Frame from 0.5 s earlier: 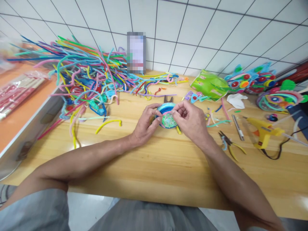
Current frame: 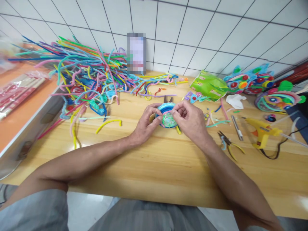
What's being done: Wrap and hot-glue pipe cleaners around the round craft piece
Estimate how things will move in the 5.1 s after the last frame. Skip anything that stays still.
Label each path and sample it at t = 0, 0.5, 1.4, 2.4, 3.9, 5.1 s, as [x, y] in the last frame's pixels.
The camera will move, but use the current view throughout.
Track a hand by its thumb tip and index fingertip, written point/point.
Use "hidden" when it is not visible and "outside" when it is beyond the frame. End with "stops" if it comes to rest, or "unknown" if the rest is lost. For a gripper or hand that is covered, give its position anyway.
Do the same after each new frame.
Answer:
pink pipe cleaner: [170, 112] [170, 112] [170, 113] [170, 112] [168, 116] [170, 119]
left hand: [162, 117]/[161, 116] [161, 118]/[160, 117] [161, 118]/[161, 119] [159, 116]/[159, 118] [165, 117]/[167, 108] [168, 121]/[168, 109]
right hand: [175, 112]/[174, 112] [173, 113]/[174, 113] [174, 113]/[173, 112] [174, 113]/[173, 113] [171, 114]/[172, 115] [170, 119]/[172, 117]

